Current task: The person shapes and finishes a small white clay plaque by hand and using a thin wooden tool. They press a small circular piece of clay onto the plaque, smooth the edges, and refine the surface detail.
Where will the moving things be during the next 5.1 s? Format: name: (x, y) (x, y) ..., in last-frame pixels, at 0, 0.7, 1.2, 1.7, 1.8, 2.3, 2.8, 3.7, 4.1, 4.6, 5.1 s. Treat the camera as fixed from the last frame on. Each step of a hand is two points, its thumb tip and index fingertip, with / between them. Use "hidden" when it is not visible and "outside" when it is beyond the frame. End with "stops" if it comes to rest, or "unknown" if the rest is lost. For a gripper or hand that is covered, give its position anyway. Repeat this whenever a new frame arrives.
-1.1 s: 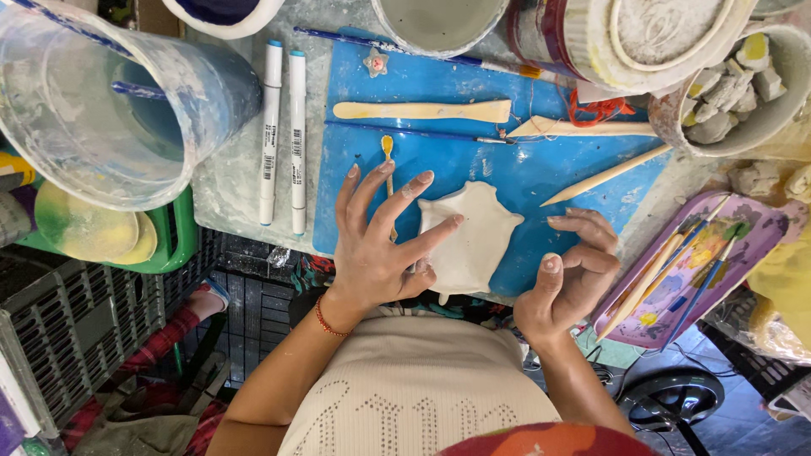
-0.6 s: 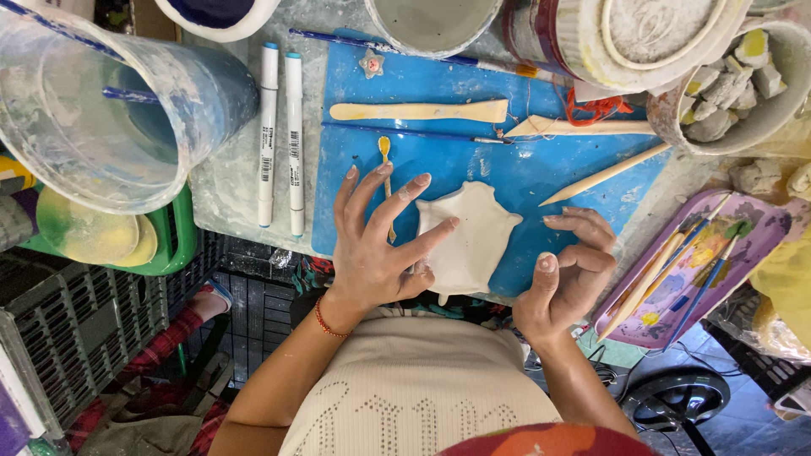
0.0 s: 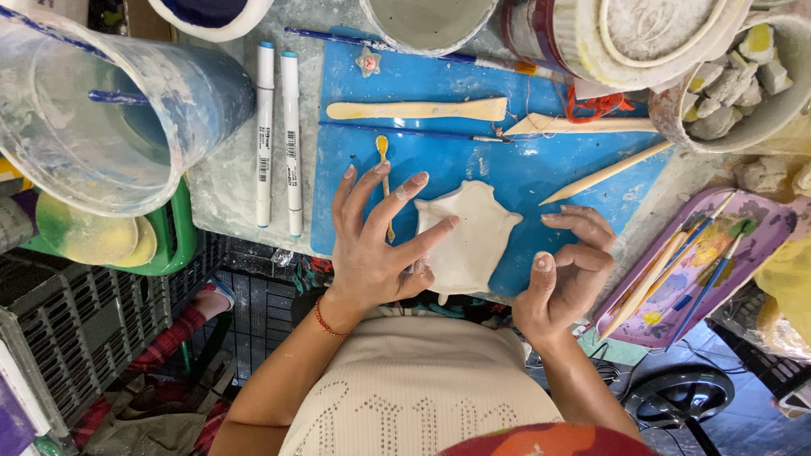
left hand: (431, 255)/(451, 223) (431, 255)/(453, 222) (430, 252)/(453, 221) (428, 235)/(435, 232) (431, 238)/(426, 239) (419, 242)/(426, 233) (459, 248)/(472, 237) (499, 224)/(593, 173) (483, 283)/(473, 171) (474, 246)/(463, 145) unknown
right hand: (542, 249)/(557, 251) (541, 247)/(556, 250) (539, 247)/(555, 250) (535, 251)/(531, 256) (537, 258)/(524, 258) (523, 271)/(517, 261) (474, 296)/(527, 242) (488, 267)/(546, 197) (520, 261)/(621, 192) (510, 229)/(592, 171) (515, 225)/(598, 170)

